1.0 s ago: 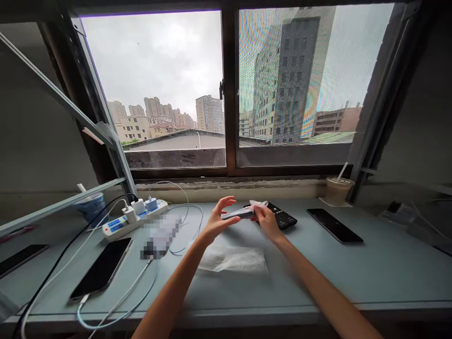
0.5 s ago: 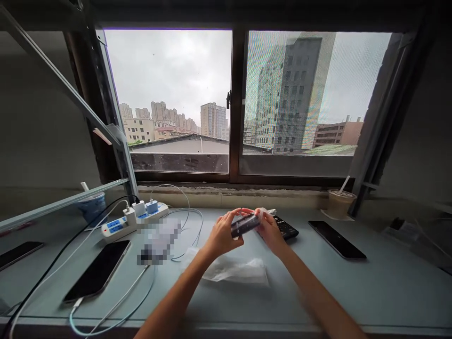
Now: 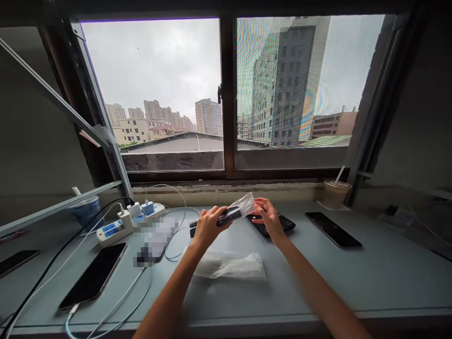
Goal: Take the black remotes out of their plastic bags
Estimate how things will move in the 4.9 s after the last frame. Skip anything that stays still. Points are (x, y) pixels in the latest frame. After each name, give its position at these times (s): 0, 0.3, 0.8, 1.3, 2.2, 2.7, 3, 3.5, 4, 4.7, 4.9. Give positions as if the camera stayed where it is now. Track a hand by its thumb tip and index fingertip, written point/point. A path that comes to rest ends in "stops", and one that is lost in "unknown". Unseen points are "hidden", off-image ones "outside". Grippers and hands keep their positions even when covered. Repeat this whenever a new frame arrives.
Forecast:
black remote control: (218, 221) (213, 221) (212, 220) (214, 220) (217, 222) (218, 221) (201, 211) (213, 217) (220, 221) (229, 218) (235, 217)
clear plastic sleeve: (230, 213) (228, 214) (224, 216) (227, 219) (231, 221) (230, 222) (215, 209) (227, 217) (232, 223) (235, 218) (234, 216)
left hand: (231, 222)/(228, 209) (228, 222)/(226, 210) (224, 223)/(224, 212) (228, 226)/(226, 215) (229, 229)/(228, 217) (229, 230)/(230, 218) (216, 217)/(212, 205) (226, 226)/(223, 213) (227, 229)/(229, 218) (221, 224)/(220, 214) (220, 224)/(218, 215)
right hand: (256, 205)/(254, 201) (253, 207)/(246, 210) (250, 211)/(242, 217) (244, 221)/(241, 226) (243, 220)/(241, 222) (242, 223)/(238, 222) (257, 210)/(252, 210) (251, 217)/(248, 220) (244, 223)/(240, 221) (254, 214)/(249, 218) (255, 214)/(251, 215)

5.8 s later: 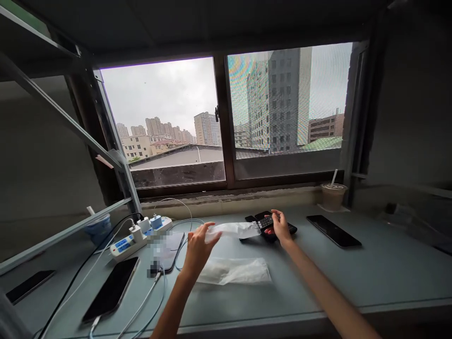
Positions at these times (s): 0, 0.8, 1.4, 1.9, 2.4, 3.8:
black remote control: (268, 221) (243, 235) (248, 238) stops
clear plastic sleeve: (233, 230) (254, 275) (251, 278) (244, 273) (241, 276) (238, 262)
left hand: (219, 233)/(215, 226) (249, 292)/(248, 274) (243, 283)/(244, 271) (235, 274)/(233, 266) (226, 270)/(231, 267) (212, 272)/(223, 259)
right hand: (273, 212)/(272, 211) (251, 241)/(252, 235) (271, 238)/(267, 239) (258, 254)/(257, 254) (257, 253)/(263, 264) (260, 246)/(259, 251)

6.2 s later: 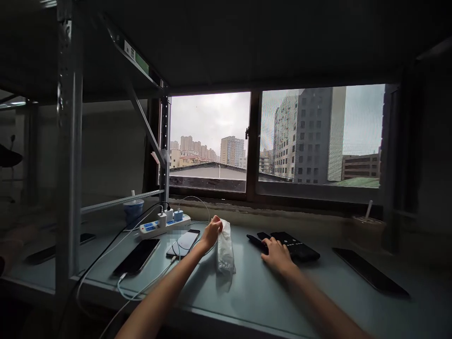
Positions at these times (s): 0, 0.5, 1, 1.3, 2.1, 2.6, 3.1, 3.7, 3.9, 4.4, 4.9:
black remote control: (261, 246) (262, 242) (261, 242) (262, 242) (266, 233) (268, 228) (265, 219) (264, 219) (265, 218) (262, 218) (267, 221)
clear plastic sleeve: (225, 245) (226, 249) (227, 236) (235, 205) (233, 237) (228, 234) (227, 235) (217, 233) (218, 233) (221, 235) (221, 235)
stack of clear plastic bags: (225, 254) (231, 252) (227, 243) stops
left hand: (218, 228)/(222, 232) (223, 256)/(235, 245) (230, 237)/(227, 243) (229, 203)/(241, 195) (245, 236)/(249, 238) (236, 233)/(246, 229) (236, 233)/(238, 238) (234, 224)/(234, 229) (235, 227)/(236, 226) (242, 235)/(240, 228) (241, 236)/(239, 230)
right hand: (266, 253)/(261, 245) (261, 246)/(260, 241) (263, 247)/(261, 241) (262, 251)/(263, 239) (268, 239)/(267, 228) (272, 233)/(267, 224) (272, 224)/(268, 218) (277, 223)/(266, 228) (279, 224)/(267, 228) (268, 223)/(271, 220) (279, 220)/(280, 218)

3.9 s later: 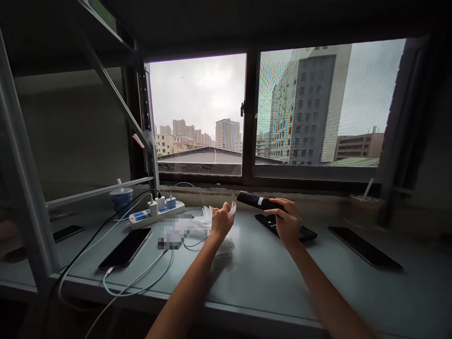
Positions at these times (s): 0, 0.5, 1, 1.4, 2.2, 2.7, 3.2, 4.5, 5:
black remote control: (263, 202) (259, 203) (264, 205) (264, 211) (243, 222) (243, 221) (243, 221) (248, 219) (238, 222)
clear plastic sleeve: (212, 219) (216, 222) (216, 221) (216, 223) (218, 224) (218, 225) (220, 224) (226, 225) (229, 223)
left hand: (231, 213)/(232, 212) (237, 220)/(236, 213) (237, 221)/(235, 215) (240, 220)/(239, 215) (243, 224)/(243, 221) (248, 225)/(244, 219) (251, 224)/(244, 216) (253, 225)/(246, 219) (254, 224)/(248, 218)
right hand: (277, 208)/(264, 213) (265, 207)/(268, 204) (277, 203)/(277, 202) (278, 206)/(278, 203) (259, 210)/(251, 214) (254, 212)/(245, 214) (259, 211)/(251, 211) (264, 209)/(250, 211) (257, 209)/(250, 209)

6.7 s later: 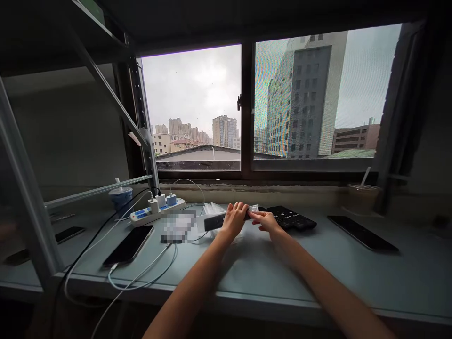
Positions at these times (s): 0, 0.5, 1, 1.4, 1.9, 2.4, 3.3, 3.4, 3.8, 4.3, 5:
black remote control: (226, 219) (224, 222) (227, 219) (231, 212) (254, 204) (262, 209) (253, 214) stops
clear plastic sleeve: (230, 218) (228, 221) (235, 215) (237, 211) (254, 202) (260, 207) (252, 213) stops
left hand: (245, 216)/(248, 209) (245, 218)/(249, 214) (238, 217)/(239, 216) (241, 213)/(244, 210) (239, 209)/(241, 194) (243, 216)/(241, 221) (247, 223)/(244, 225) (248, 225)/(244, 225) (253, 229)/(246, 224) (246, 220)/(241, 220) (247, 218)/(243, 221)
right hand: (248, 212)/(247, 215) (246, 215)/(248, 219) (252, 208)/(250, 210) (249, 209)/(247, 212) (266, 202)/(265, 200) (265, 203)/(262, 200) (263, 218)/(259, 214) (261, 219)/(257, 215) (261, 219)/(256, 218) (263, 220)/(257, 219) (266, 219)/(258, 215)

